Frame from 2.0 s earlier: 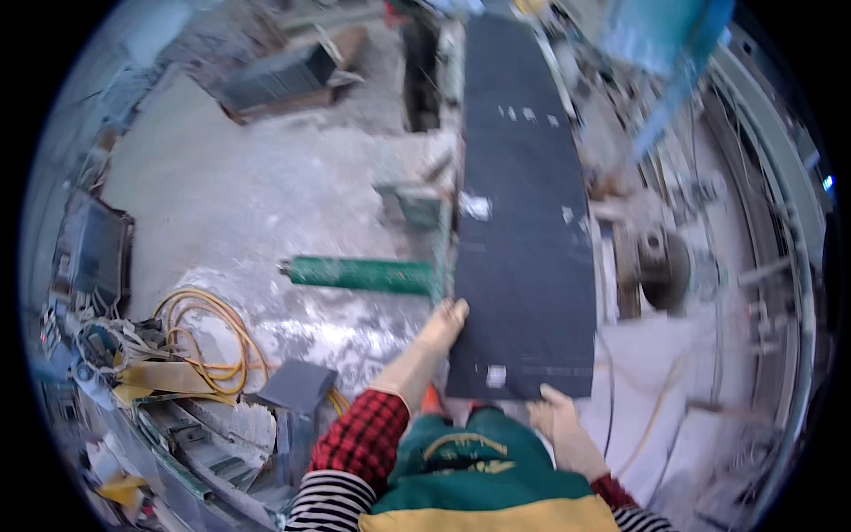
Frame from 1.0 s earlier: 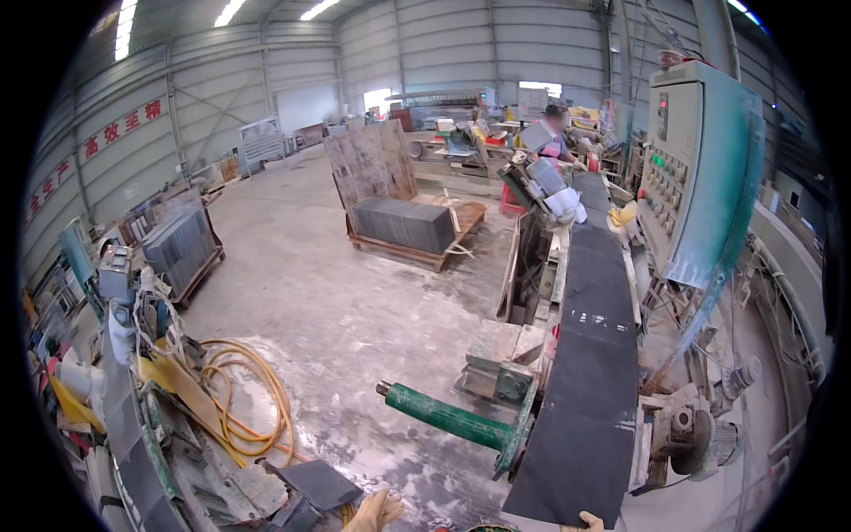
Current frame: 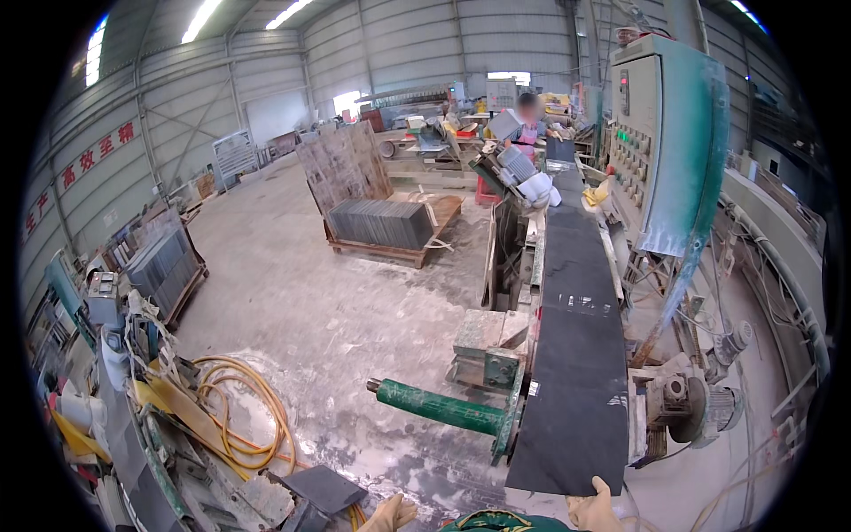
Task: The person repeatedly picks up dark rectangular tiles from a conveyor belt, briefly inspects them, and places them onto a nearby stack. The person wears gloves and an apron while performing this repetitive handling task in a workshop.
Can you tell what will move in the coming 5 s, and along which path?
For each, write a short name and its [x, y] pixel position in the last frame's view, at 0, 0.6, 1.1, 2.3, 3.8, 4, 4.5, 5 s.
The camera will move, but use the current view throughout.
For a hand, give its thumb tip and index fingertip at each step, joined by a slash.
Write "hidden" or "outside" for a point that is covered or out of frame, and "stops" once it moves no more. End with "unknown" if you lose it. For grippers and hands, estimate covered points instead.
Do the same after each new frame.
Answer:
dark stone tile: [572, 442] [571, 440] [570, 434] [560, 443] [570, 423] [569, 421] [570, 417] [569, 412]
right hand: [596, 478]/[577, 489] [598, 473]/[579, 484] [591, 477]/[578, 485] [604, 458]/[582, 475] [615, 450]/[604, 466] [613, 450]/[600, 464] [606, 450]/[601, 463] [610, 446]/[604, 458]

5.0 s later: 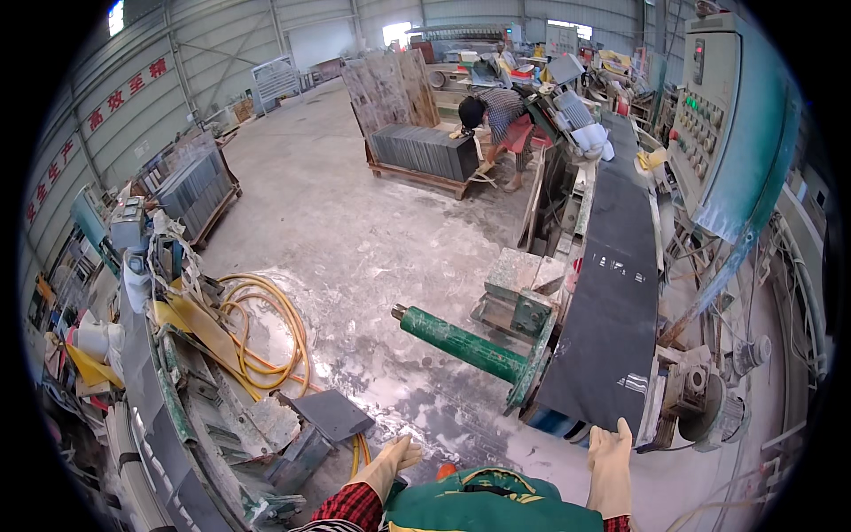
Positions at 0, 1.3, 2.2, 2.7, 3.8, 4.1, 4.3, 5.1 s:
left hand: [409, 436]/[412, 440] [413, 442]/[415, 447] [323, 497]/[325, 489] outside outside outside outside outside
right hand: [622, 422]/[614, 433] [594, 407]/[579, 408] [548, 420]/[534, 426] [497, 442]/[488, 445] [342, 465]/[345, 466] [341, 440]/[344, 442] [394, 413]/[385, 417] [398, 429]/[402, 431]

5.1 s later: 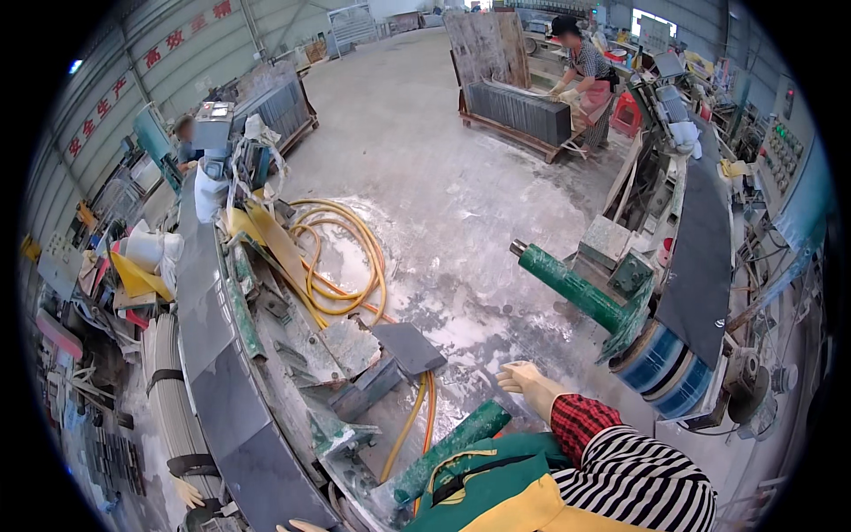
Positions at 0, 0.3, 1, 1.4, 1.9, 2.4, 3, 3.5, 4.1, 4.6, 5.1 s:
dark stone tile: [275, 479] [275, 479] [275, 479] [275, 479] [275, 479] [275, 479] [275, 479] [275, 479] [275, 479] [283, 509] [278, 525]
left hand: [298, 526]/[286, 524] [295, 520]/[283, 523] [295, 530]/outside [298, 531]/outside outside outside outside outside outside outside outside
right hand: [501, 364]/[502, 367] [524, 371]/[520, 375] [513, 378]/[513, 383] [514, 380]/[511, 383] [506, 377]/[507, 378] [507, 377]/[506, 380] [507, 382]/[507, 383] [503, 382]/[504, 382] [510, 384]/[510, 385] [520, 389]/[520, 391] [526, 390]/[526, 391]

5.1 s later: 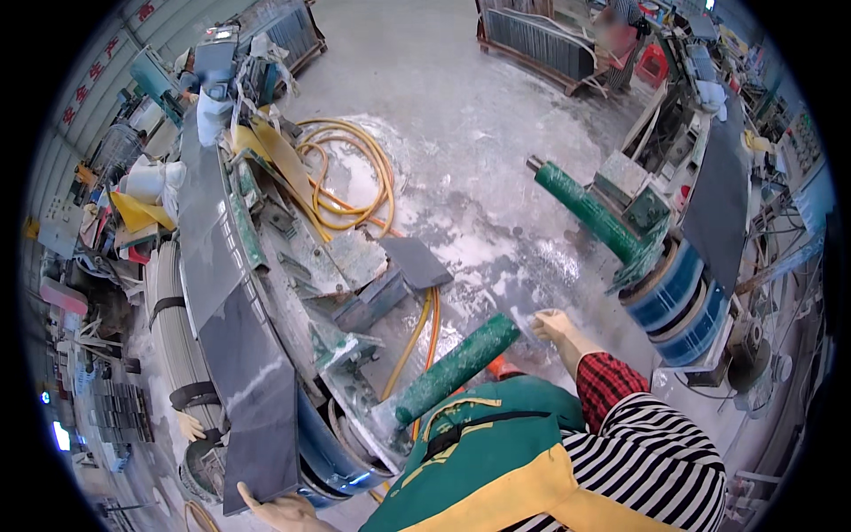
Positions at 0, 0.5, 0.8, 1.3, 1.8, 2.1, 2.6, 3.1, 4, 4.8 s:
dark stone tile: [262, 439] [276, 466] [422, 446] [660, 295] [714, 327] [711, 315] [707, 289] [702, 284] [690, 289] [708, 273]
left hand: [243, 484]/[257, 477] [243, 483]/[254, 467] [279, 460]/[289, 426] [584, 311]/[587, 286] [662, 289]/[657, 289] [667, 281]/[662, 277] [665, 266]/[663, 256] [661, 263]/[662, 248] [639, 236]/[635, 236] [393, 344]/[399, 338]
right hand: [534, 312]/[533, 314] [529, 305]/[523, 302] [491, 315]/[469, 310] [681, 312]/[657, 298] [699, 377]/[695, 366] [690, 366]/[686, 354] [684, 350]/[684, 341] [681, 347]/[683, 342] [686, 342]/[676, 335] [660, 284]/[662, 271]

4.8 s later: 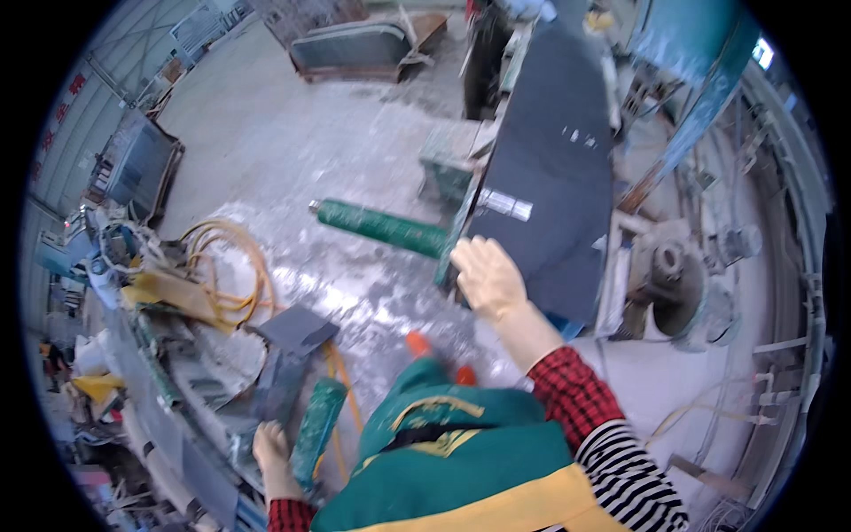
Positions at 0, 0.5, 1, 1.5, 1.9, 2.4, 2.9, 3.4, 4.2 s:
left hand: [267, 429]/[271, 421] [255, 435]/[256, 429] [238, 494]/[226, 500] [249, 499]/[238, 503] [250, 502]/[239, 502] [252, 504]/[241, 504] [253, 505]/[243, 507] [258, 509]/[246, 509] [263, 512]/[250, 513]
right hand: [467, 277]/[462, 261] [559, 298]/[558, 278] [546, 299]/[551, 278] [438, 289]/[438, 275] [404, 313]/[401, 302] [383, 312]/[382, 307] [362, 306]/[365, 304] [355, 323]/[357, 321] [352, 333]/[356, 331]

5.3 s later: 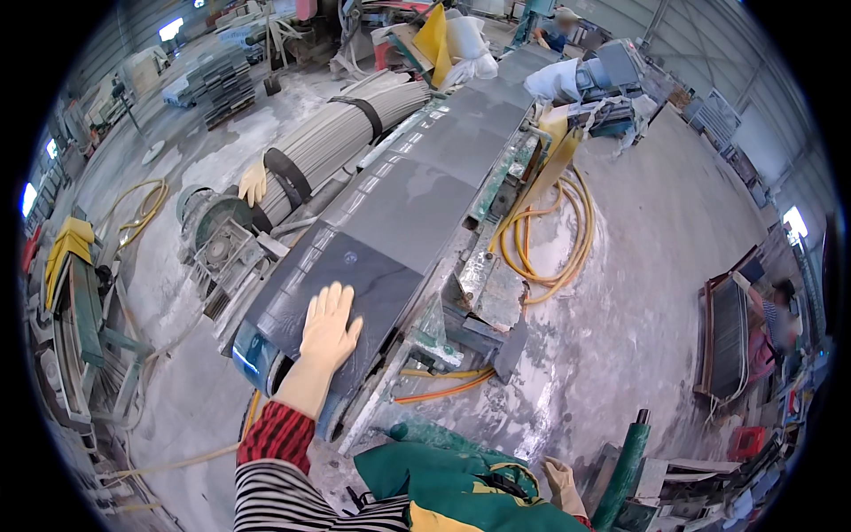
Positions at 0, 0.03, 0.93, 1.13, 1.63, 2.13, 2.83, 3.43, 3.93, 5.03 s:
dark stone tile: [336, 303] [336, 303] [336, 303] [336, 303] [333, 323] [326, 322] [327, 331] [312, 336] [339, 359] outside
left hand: [355, 322]/[345, 292] [358, 308]/[346, 279] [394, 337]/[396, 308] [342, 372]/[338, 342] [281, 363]/[279, 368] [280, 369]/[274, 368] [277, 367]/[280, 372] [274, 351]/[293, 336] [262, 384]/[289, 369] outside
right hand: [546, 462]/[544, 457] [545, 463]/[543, 458] [540, 485]/[538, 482] [536, 476]/[534, 471] [526, 482]/[523, 478] [525, 491]/[522, 486] [515, 490]/[514, 485] [527, 485]/[525, 479] [533, 474]/[533, 464] outside

